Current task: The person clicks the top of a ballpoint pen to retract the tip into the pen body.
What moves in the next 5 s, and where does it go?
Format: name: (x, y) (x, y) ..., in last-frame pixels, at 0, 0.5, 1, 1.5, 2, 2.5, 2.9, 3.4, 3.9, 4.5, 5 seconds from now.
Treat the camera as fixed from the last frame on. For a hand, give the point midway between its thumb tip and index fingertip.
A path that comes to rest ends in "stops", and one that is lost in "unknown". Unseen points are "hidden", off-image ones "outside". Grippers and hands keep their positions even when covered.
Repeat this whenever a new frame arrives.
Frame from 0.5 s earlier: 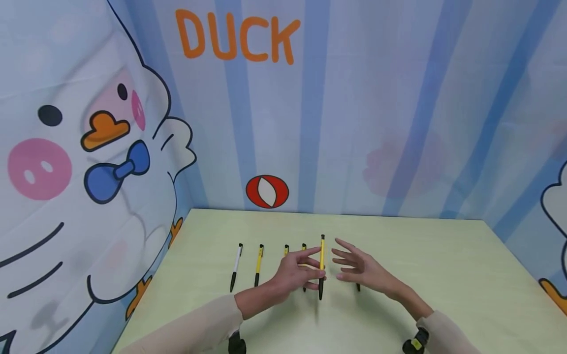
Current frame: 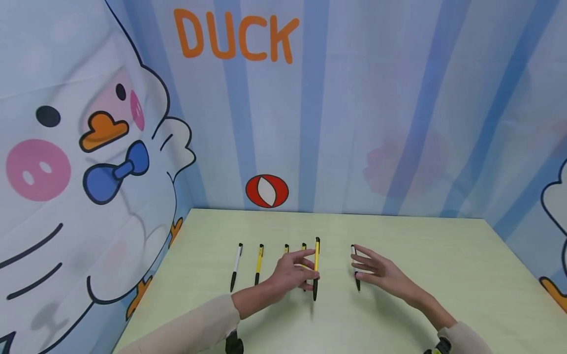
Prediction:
yellow ballpoint pen with black grip: (316, 268) (322, 267) (328, 264) (327, 268) stops
white ballpoint pen with black grip: (355, 267) (355, 267) (355, 267) (355, 267) (355, 267) (355, 267) (357, 269) (349, 259) (330, 256) (315, 269) (320, 271)
left hand: (315, 256) (320, 254) (324, 251) (326, 256) (333, 244) (350, 253) (351, 260) (347, 250) (330, 247) (314, 252) (318, 254)
right hand: (349, 252) (368, 255) (370, 257) (375, 259) (382, 258) (388, 260) (388, 261) (392, 262) (385, 258) (360, 252) (331, 254)

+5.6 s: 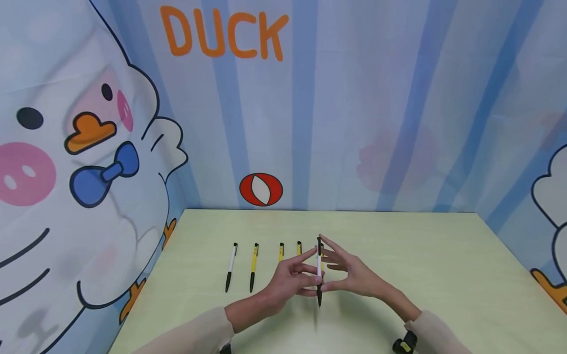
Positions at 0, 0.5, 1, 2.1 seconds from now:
white ballpoint pen with black grip: (319, 271) (320, 269) (317, 269) (330, 266)
left hand: (316, 255) (317, 253) (314, 254) (328, 253)
right hand: (317, 253) (318, 252) (323, 247) (376, 251)

